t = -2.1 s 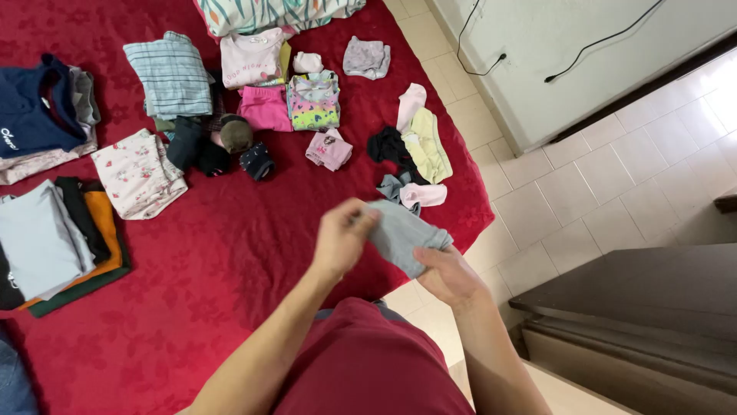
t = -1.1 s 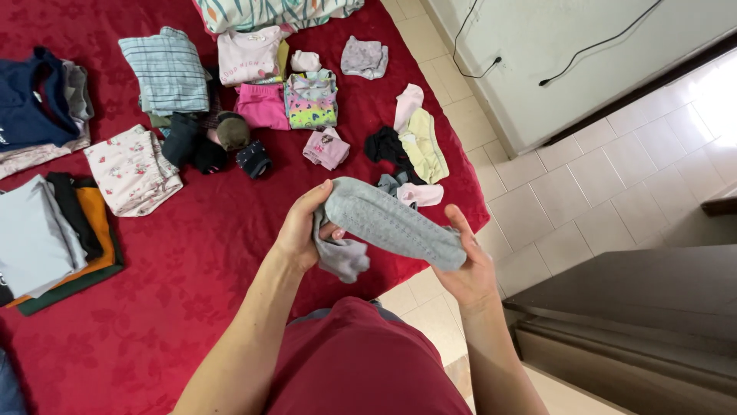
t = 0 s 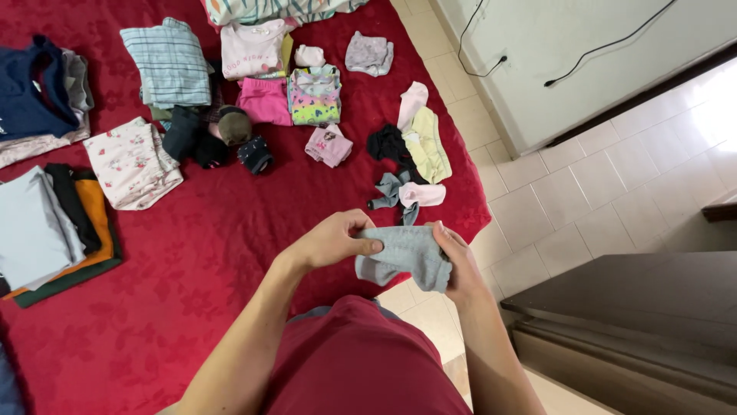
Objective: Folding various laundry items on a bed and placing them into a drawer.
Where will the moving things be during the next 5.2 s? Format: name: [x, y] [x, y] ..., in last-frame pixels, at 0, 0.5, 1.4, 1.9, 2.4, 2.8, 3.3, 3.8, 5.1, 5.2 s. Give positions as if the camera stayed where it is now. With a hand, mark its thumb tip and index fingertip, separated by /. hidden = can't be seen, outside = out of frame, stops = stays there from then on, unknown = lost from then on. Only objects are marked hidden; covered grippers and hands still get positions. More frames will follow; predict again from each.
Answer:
pair of gray socks with purple markings: [403, 254] [405, 260] [391, 244] [389, 222] [380, 198] [386, 215] [391, 218] [349, 196] [390, 225] [391, 229]
left hand: [379, 245]/[378, 238] [396, 262]/[403, 229] [386, 228]/[372, 227] [391, 215]/[379, 208] [341, 171]/[328, 167] [334, 177]/[323, 141] [329, 174]/[328, 175] [357, 188]/[353, 174] [387, 217]/[395, 198] [391, 216]/[394, 207]
right hand: [440, 224]/[420, 231] [424, 225]/[419, 226] [408, 233]/[404, 238] [401, 241]/[393, 218] [431, 228]/[426, 234] [441, 230]/[434, 232] [447, 232]/[440, 232] [435, 246]/[428, 220] [413, 227]/[406, 211] [409, 225]/[405, 214]

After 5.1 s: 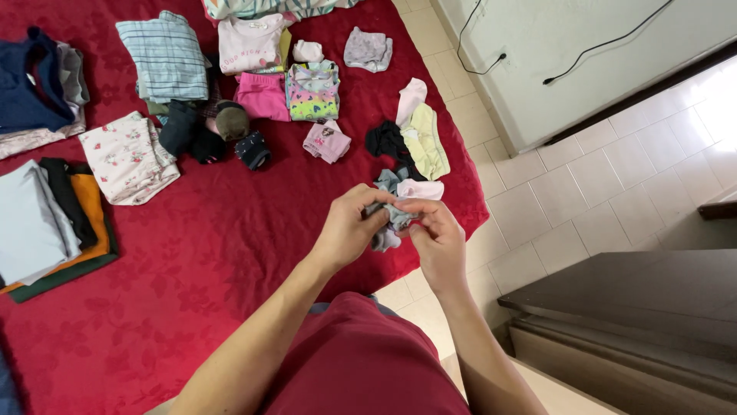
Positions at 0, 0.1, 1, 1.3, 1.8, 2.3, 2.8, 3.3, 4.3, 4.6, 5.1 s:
pair of gray socks with purple markings: [389, 222] [390, 227] [399, 214] [393, 211] [404, 196] [403, 238] [410, 232] [407, 219] [372, 206] [393, 213] [424, 214]
left hand: [386, 215]/[394, 196] [390, 213]/[393, 205] [385, 199]/[376, 184] [385, 196]/[379, 190] [391, 206]/[390, 175] [404, 228]/[405, 195] [391, 207]/[392, 195] [409, 219]/[404, 185] [358, 173]/[364, 153] [384, 197]/[393, 175] [400, 261]/[397, 229]
right hand: [412, 225]/[405, 209] [408, 223]/[404, 212] [419, 215]/[431, 210] [403, 221]/[412, 214] [407, 221]/[415, 198] [431, 208]/[428, 204] [452, 202]/[451, 196] [428, 213]/[437, 188] [387, 249]/[393, 245] [413, 220]/[413, 186] [433, 211]/[432, 191]

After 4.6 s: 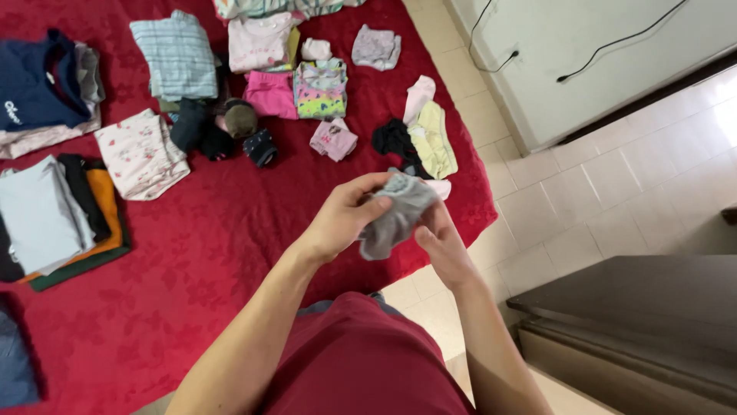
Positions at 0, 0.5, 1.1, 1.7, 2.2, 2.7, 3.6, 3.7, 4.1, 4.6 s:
pair of gray socks with purple markings: [395, 212] [426, 212] [395, 230] [378, 217] [393, 213] [388, 216] [394, 276] [396, 283] [377, 234] [335, 246]
left hand: [385, 196]/[395, 173] [402, 260]/[400, 228] [374, 236]/[363, 243] [369, 227]/[365, 218] [391, 240]/[383, 218] [388, 235]/[381, 214] [380, 259]/[404, 261] [386, 269]/[409, 272] [341, 246]/[367, 221] [315, 253]/[324, 225]
right hand: [415, 219]/[416, 185] [436, 210]/[435, 190] [419, 234]/[425, 217] [395, 258]/[387, 245] [401, 228]/[403, 217] [391, 236]/[400, 218] [419, 243]/[407, 239] [418, 243]/[409, 238] [417, 224]/[407, 218] [370, 227]/[348, 216]

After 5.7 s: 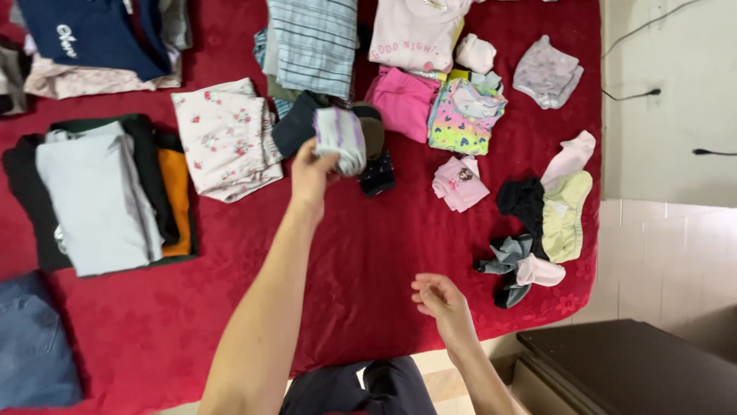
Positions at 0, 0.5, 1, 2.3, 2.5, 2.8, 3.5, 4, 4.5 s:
pair of gray socks with purple markings: [340, 139] [340, 210] [288, 222] outside stops
rolled pink socks: [340, 130] [340, 130] [340, 130] [340, 130] [340, 130] [340, 130] [340, 130] [356, 143] [337, 176]
rolled olive-green socks: [371, 130] [371, 130] [371, 130] [371, 130] [371, 130] [371, 130] [402, 130] [409, 155] [381, 148]
left hand: [334, 155]/[330, 139] [320, 225]/[320, 206] [219, 263]/[219, 242] [338, 265]/[342, 251] [375, 268]/[377, 257] [384, 256]/[386, 244] [346, 175]/[347, 152] [357, 146]/[340, 119] [325, 171]/[334, 139]
right hand: [424, 288]/[418, 278] [397, 266]/[400, 246] [248, 242]/[250, 234] [399, 277]/[391, 271] [431, 282]/[424, 274] [432, 251]/[427, 243] [402, 148]/[416, 133] [407, 173]/[422, 160] [387, 166]/[403, 150]

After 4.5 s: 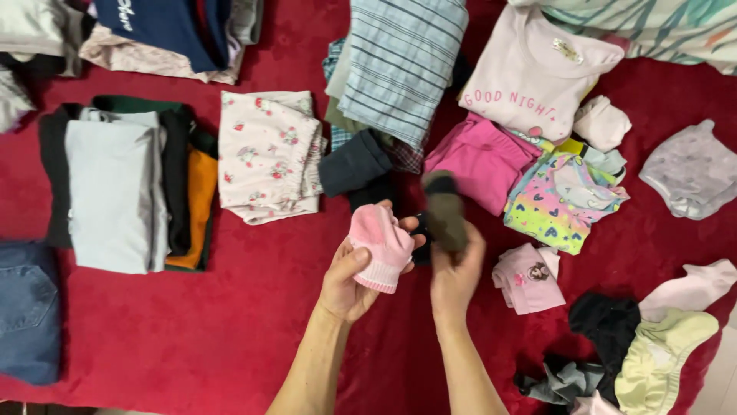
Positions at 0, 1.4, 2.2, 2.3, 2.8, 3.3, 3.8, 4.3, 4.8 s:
rolled pink socks: [380, 246] [419, 323] [251, 242] [181, 177] [39, 93] stops
rolled olive-green socks: [444, 214] [416, 204] stops
pale pink ankle sock: [597, 407] [597, 407] [597, 407] [597, 407] [597, 407] [597, 407] [597, 407] [612, 410] [616, 390]
left hand: [364, 250]/[389, 203] [405, 356]/[415, 352] [186, 308]/[193, 280] [75, 280]/[81, 252] [173, 343]/[180, 319] [413, 347]/[416, 330] [530, 377]/[527, 360] [538, 378]/[535, 348] [579, 375]/[575, 366]
right hand: [446, 239]/[472, 224] [454, 370]/[434, 337] [303, 358]/[293, 348] [263, 350]/[253, 338] [251, 345]/[243, 335] [459, 366]/[448, 351] [557, 412]/[548, 399] outside/[626, 408] [638, 406]/[633, 377]

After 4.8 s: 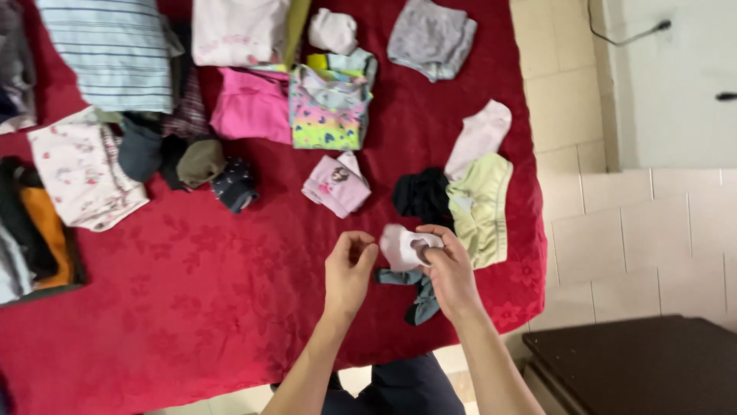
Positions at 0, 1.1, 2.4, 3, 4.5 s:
pale pink ankle sock: [407, 247] [378, 254] [312, 349] [278, 321] [199, 372]
left hand: [373, 246]/[371, 241] [356, 252]/[356, 236] [339, 286]/[349, 289] [236, 302]/[233, 296] [129, 390]/[127, 375]
right hand: [422, 252]/[416, 231] [405, 261]/[390, 238] [359, 366]/[310, 332] [285, 324]/[276, 300] [273, 321]/[267, 303]

